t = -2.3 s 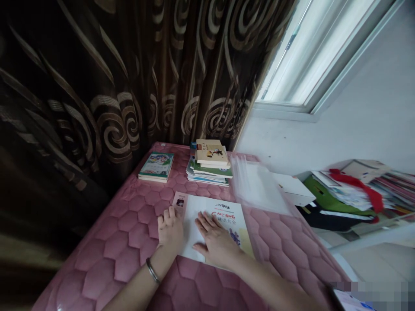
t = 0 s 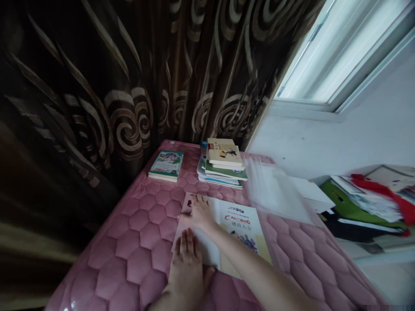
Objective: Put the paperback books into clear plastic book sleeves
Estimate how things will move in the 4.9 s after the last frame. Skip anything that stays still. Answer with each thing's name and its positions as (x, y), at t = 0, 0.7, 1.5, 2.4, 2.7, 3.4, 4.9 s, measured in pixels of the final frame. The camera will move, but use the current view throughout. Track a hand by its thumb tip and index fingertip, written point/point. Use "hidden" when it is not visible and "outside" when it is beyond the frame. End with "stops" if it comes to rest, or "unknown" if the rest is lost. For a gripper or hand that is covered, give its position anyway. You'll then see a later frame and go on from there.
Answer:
left hand: (205, 264)/(195, 235) (207, 264)/(196, 239) (213, 284)/(199, 256) (188, 230)/(192, 226) (189, 199)/(192, 194) (188, 199)/(187, 191) (194, 224)/(190, 222)
right hand: (179, 213)/(189, 194) (186, 217)/(192, 214) (168, 256)/(177, 240) (195, 224)/(191, 216) (195, 211)/(193, 205) (202, 204)/(198, 199) (221, 242)/(215, 228)

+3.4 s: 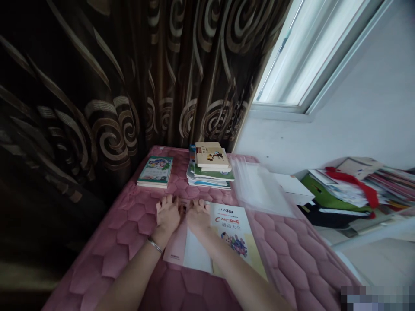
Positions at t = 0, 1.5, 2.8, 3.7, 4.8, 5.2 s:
pink paperback book: (213, 238) (214, 236) (241, 241) (219, 236) (210, 235) (209, 236)
clear plastic book sleeve: (224, 240) (225, 238) (248, 243) (224, 237) (215, 236) (214, 236)
left hand: (179, 206)/(177, 197) (185, 231)/(181, 229) (249, 244)/(241, 221) (200, 226)/(200, 209) (247, 285)/(244, 248) (250, 288)/(242, 251)
right hand: (193, 209)/(188, 205) (212, 247)/(206, 233) (257, 215)/(245, 214) (239, 220)/(232, 210) (226, 206)/(224, 198) (205, 230)/(193, 218)

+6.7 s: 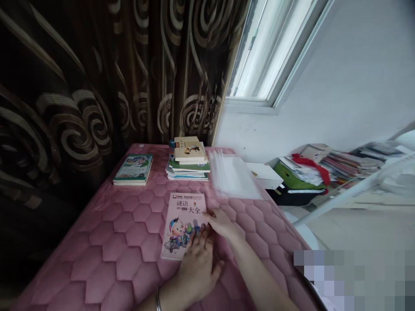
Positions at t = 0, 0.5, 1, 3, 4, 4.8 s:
clear plastic book sleeve: (191, 225) (190, 225) (192, 218) (190, 212) (186, 186) (188, 186)
left hand: (223, 261)/(215, 234) (219, 257)/(212, 234) (200, 228)/(202, 216) (157, 199)/(161, 196) (165, 212)/(165, 201) (165, 212)/(165, 201)

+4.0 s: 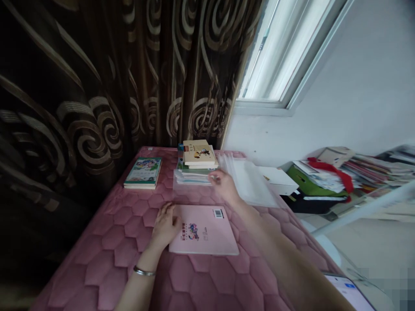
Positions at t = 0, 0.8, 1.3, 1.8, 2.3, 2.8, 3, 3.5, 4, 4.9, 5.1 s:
left hand: (175, 218)/(175, 205) (175, 217)/(175, 206) (171, 210)/(173, 204) (179, 216)/(179, 217) (177, 207)/(177, 208) unknown
right hand: (208, 179)/(207, 178) (210, 254)/(200, 236) (211, 242)/(201, 239) (213, 217)/(210, 216) (186, 221)/(181, 210) (188, 222)/(179, 214) stops

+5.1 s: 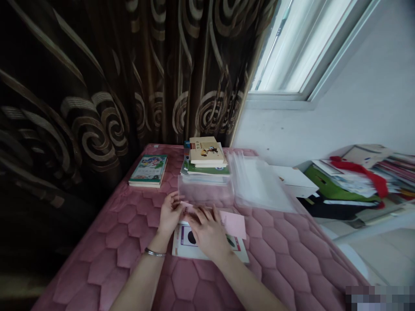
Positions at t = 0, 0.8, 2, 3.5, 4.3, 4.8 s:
right hand: (191, 224)/(186, 215) (191, 221)/(186, 213) (224, 203)/(233, 194) (230, 202)/(228, 202) (231, 205)/(229, 204) (230, 202)/(234, 213)

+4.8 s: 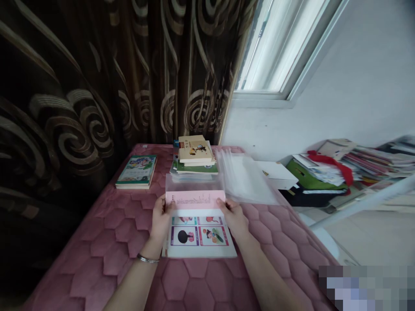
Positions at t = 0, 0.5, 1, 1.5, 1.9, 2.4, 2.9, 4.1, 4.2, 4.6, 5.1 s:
left hand: (175, 202)/(171, 195) (175, 201)/(172, 198) (174, 201)/(174, 202) (173, 200)/(173, 203) (176, 204)/(175, 200) stops
right hand: (218, 200)/(222, 210) (216, 204)/(215, 202) (215, 202)/(219, 210) (217, 203)/(217, 204) (217, 201)/(219, 209) (216, 202)/(216, 205) (217, 200)/(219, 209) (216, 202)/(215, 202) stops

